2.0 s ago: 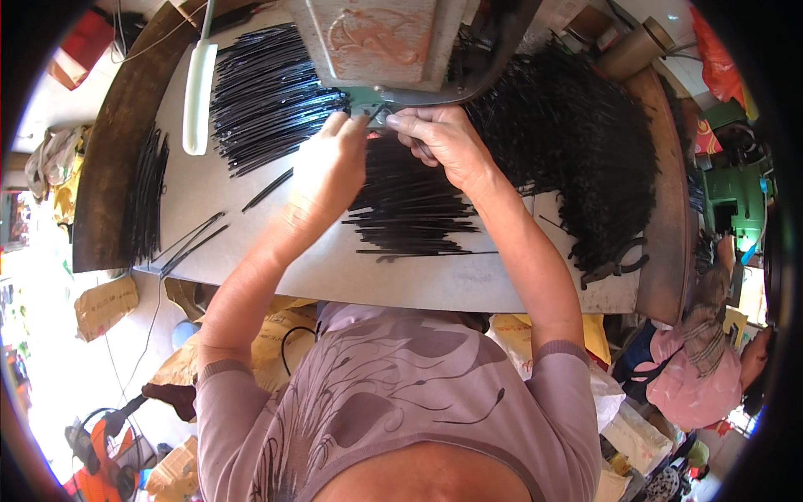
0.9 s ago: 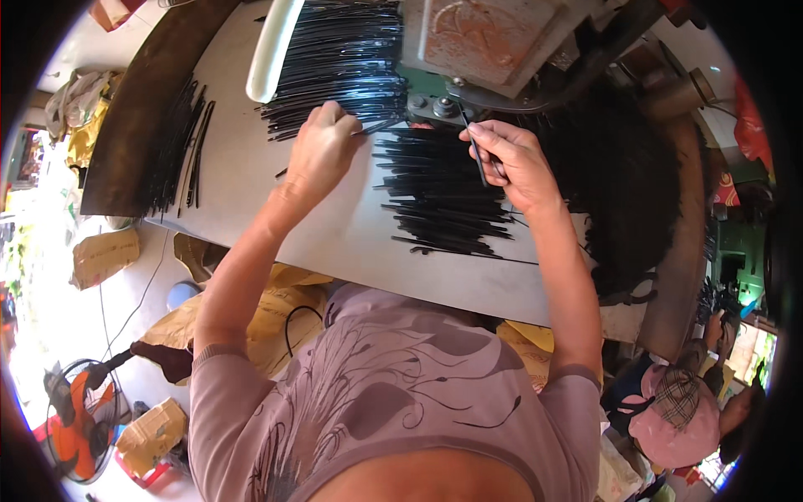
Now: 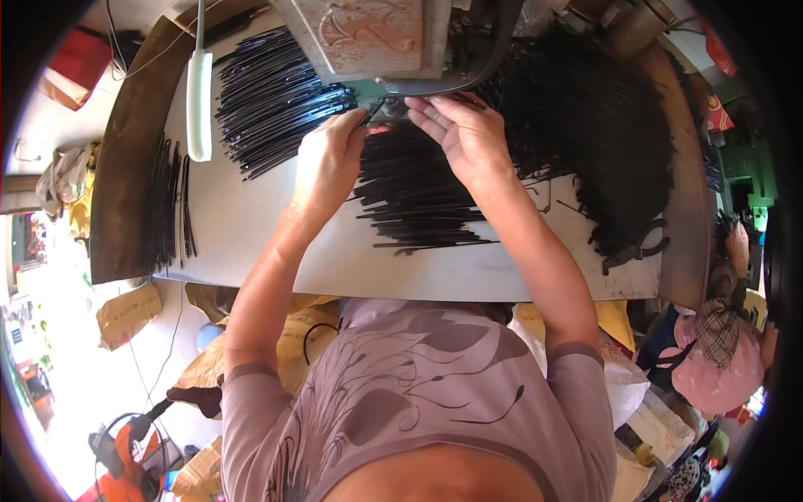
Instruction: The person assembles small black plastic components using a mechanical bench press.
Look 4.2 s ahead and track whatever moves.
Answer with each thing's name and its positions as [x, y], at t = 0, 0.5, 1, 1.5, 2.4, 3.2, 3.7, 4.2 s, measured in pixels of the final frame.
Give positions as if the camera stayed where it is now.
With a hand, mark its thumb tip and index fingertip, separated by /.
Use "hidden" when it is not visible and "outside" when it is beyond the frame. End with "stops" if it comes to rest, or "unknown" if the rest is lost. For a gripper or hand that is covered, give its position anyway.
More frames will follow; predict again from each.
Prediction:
short black rib: [462, 100] [467, 99] [441, 117] [411, 139] hidden hidden hidden hidden
long black rib: [351, 128] [359, 127] [350, 124] [382, 192] [412, 118] [389, 99] stops
left hand: [362, 131]/[363, 116] [370, 129]/[370, 114] [348, 130]/[354, 107] [391, 178]/[391, 194] [408, 169]/[403, 115] [361, 91]/[373, 101] [356, 95]/[374, 105] [362, 97]/[377, 109]
right hand: [437, 95]/[436, 90] [438, 93]/[437, 88] [448, 97]/[445, 95] [410, 136]/[403, 135] [460, 105]/[448, 107] [457, 83]/[447, 82] stops

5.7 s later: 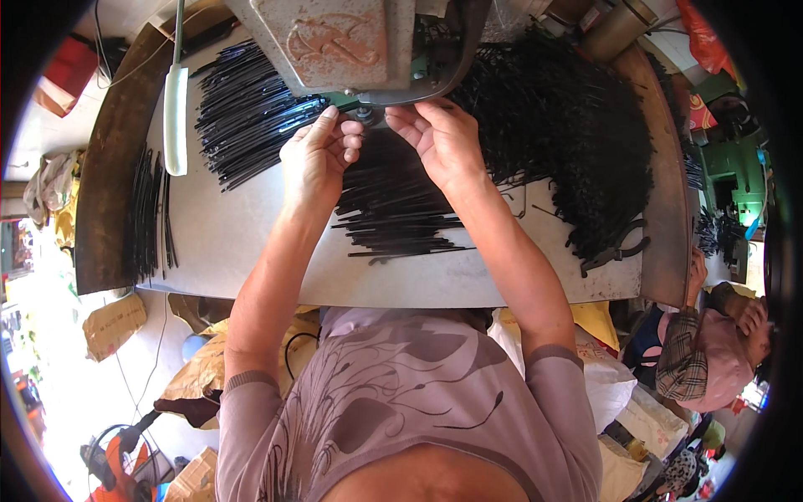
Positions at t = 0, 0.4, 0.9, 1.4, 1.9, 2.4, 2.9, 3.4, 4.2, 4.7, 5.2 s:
short black rib: hidden hidden hidden [363, 196] [341, 196] [339, 192] [342, 191] [340, 194] hidden hidden hidden
long black rib: [354, 108] [347, 110] [380, 113] [386, 161] [319, 192] [312, 197] [315, 192] [316, 194] [336, 185] [329, 188] [183, 263]
thin black wire rod: hidden hidden hidden hidden [419, 130] [436, 185] [433, 186] [428, 194] [388, 204] [363, 210] hidden
left hand: [329, 108]/[343, 117] [330, 106]/[345, 114] [322, 112]/[334, 120] [324, 126]/[333, 124] [345, 149]/[349, 137] [344, 147]/[348, 123] [348, 145]/[353, 121] [344, 147]/[348, 144] [359, 133]/[356, 139] [352, 132]/[338, 134] [299, 179]/[298, 161]

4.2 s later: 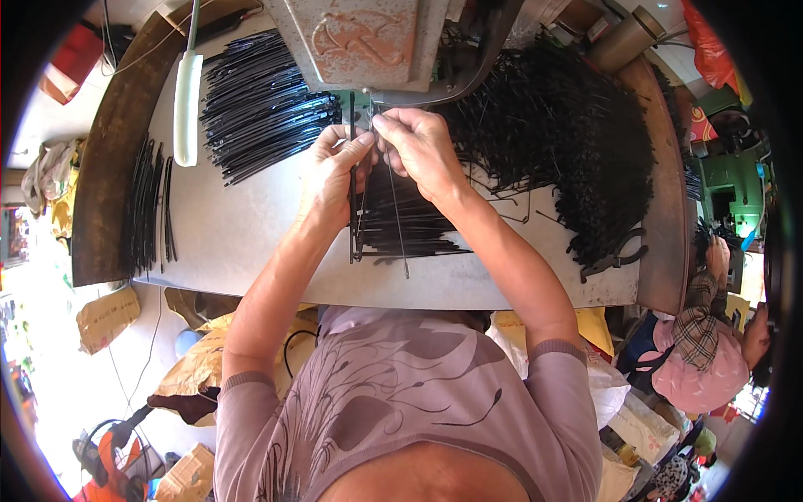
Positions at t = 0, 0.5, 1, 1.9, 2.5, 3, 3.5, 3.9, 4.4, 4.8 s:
long black rib: [353, 182] [345, 185] [187, 256] [187, 256] [187, 256] [187, 256] [187, 256] [187, 256] [177, 259] [157, 173]
thin black wire rod: [395, 203] [370, 208] hidden hidden hidden hidden hidden hidden hidden hidden
short black rib: hidden hidden hidden [378, 157] [347, 123] [352, 123] [353, 121] [357, 121] [409, 151] [425, 160]
left hand: [369, 131]/[366, 137] [362, 130]/[347, 131] [306, 175]/[306, 157] [356, 176]/[358, 172] [341, 129]/[343, 119] [353, 129]/[353, 114] [353, 126]/[354, 112] [355, 130]/[354, 117] [191, 242]/[190, 231] [168, 189]/[162, 179]
right hand: [378, 119]/[375, 134] [457, 117]/[452, 117] [481, 161]/[484, 155] [481, 147]/[476, 132] [397, 140]/[397, 141] [393, 124]/[388, 130] [398, 123]/[397, 137] [393, 124]/[392, 137] [404, 126]/[398, 139] [422, 137]/[415, 146]

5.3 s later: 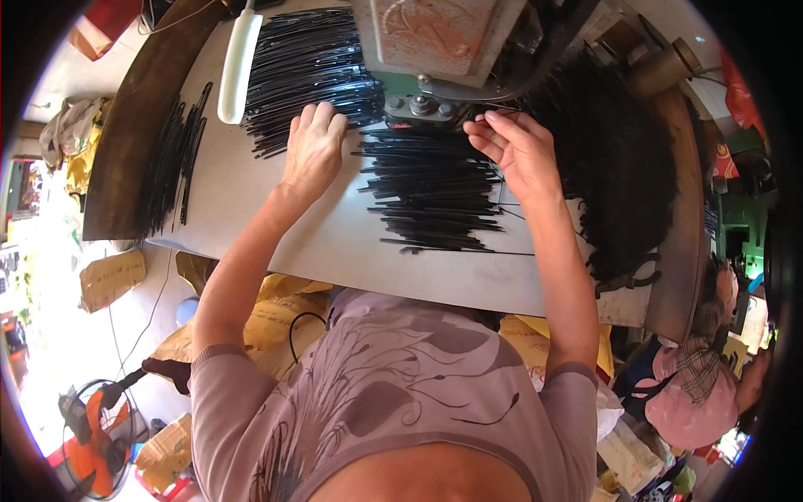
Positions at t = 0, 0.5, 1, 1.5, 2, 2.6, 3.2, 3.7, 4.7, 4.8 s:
short black rib: [492, 115] [500, 114] [499, 112] [495, 112] [495, 109] [492, 116] [453, 135] stops
long black rib: hidden [307, 146] [346, 132] [370, 128] [372, 122] [358, 130] [355, 122] [355, 122] [342, 119] [347, 116]
left hand: [336, 136]/[341, 128] [340, 137]/[334, 128] [368, 127]/[367, 110] [387, 123]/[392, 100] [387, 121]/[392, 99] [380, 121]/[394, 103] [377, 120]/[388, 100] [377, 117]/[391, 97] [362, 117]/[389, 95] [369, 114]/[388, 98]
right hand: [493, 112]/[489, 115] [471, 108]/[473, 109] [471, 104]/[467, 98] [467, 105]/[463, 92] [464, 100]/[462, 93] [466, 104]/[460, 98] [434, 115]/[439, 126] [433, 116]/[437, 127] [431, 116]/[436, 127] [428, 121]/[433, 130]

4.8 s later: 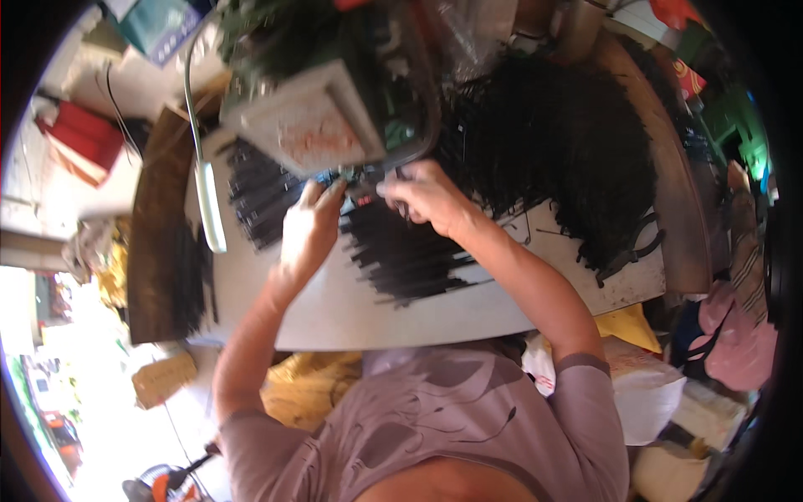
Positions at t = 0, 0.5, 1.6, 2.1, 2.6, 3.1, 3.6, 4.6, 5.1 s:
short black rib: [404, 195] [360, 215] hidden hidden hidden [390, 246] [356, 262] [362, 253] [364, 252]
long black rib: [316, 207] [351, 249] [368, 171] [365, 171] [367, 170] [384, 214] [351, 249] stops
left hand: [334, 199]/[343, 181] [354, 239]/[362, 252] [342, 176]/[351, 182] [339, 176]/[352, 181] [338, 178]/[348, 181] [340, 188]/[350, 186] [365, 208]/[362, 206] [365, 208]/[362, 186] [365, 206]/[361, 186]
right hand: [382, 188]/[389, 194] [348, 204]/[354, 208] [423, 143]/[414, 144] [419, 144]/[414, 148] [422, 149]/[415, 157] [587, 173]/[587, 162] [459, 177]/[458, 169] [378, 171]/[381, 179] [376, 171]/[377, 176]

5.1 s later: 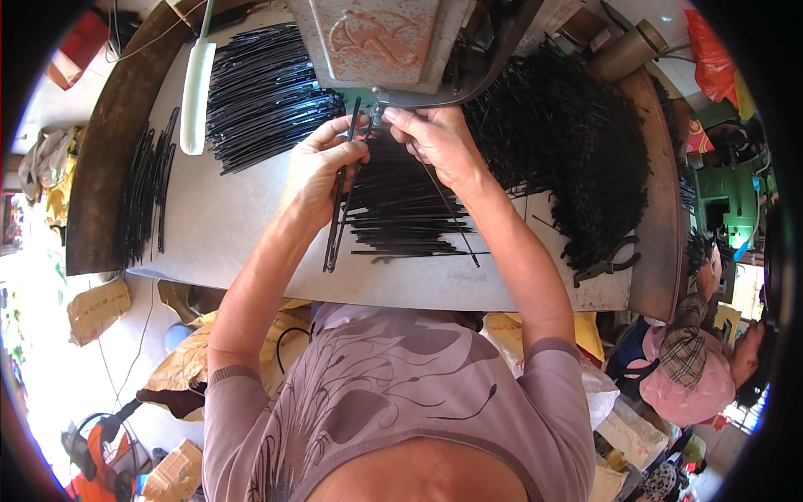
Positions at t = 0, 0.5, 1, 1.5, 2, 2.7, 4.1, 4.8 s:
long black rib: [341, 184] [343, 185] [335, 187] [355, 180] [359, 179] [353, 177] [174, 239] [174, 239]
thin black wire rod: [438, 191] [438, 192] [427, 205] [400, 203] [398, 203] [383, 200] hidden hidden
left hand: [365, 144]/[365, 122] [367, 146]/[367, 124] [362, 145]/[357, 153] [376, 133]/[372, 142] [378, 128]/[368, 135] [375, 124]/[362, 130] [364, 171]/[368, 157] [383, 178]/[360, 138]
right hand: [389, 110]/[388, 116] [388, 111]/[387, 117] [392, 130]/[393, 142] [385, 120]/[382, 134] [384, 118]/[380, 132] unknown

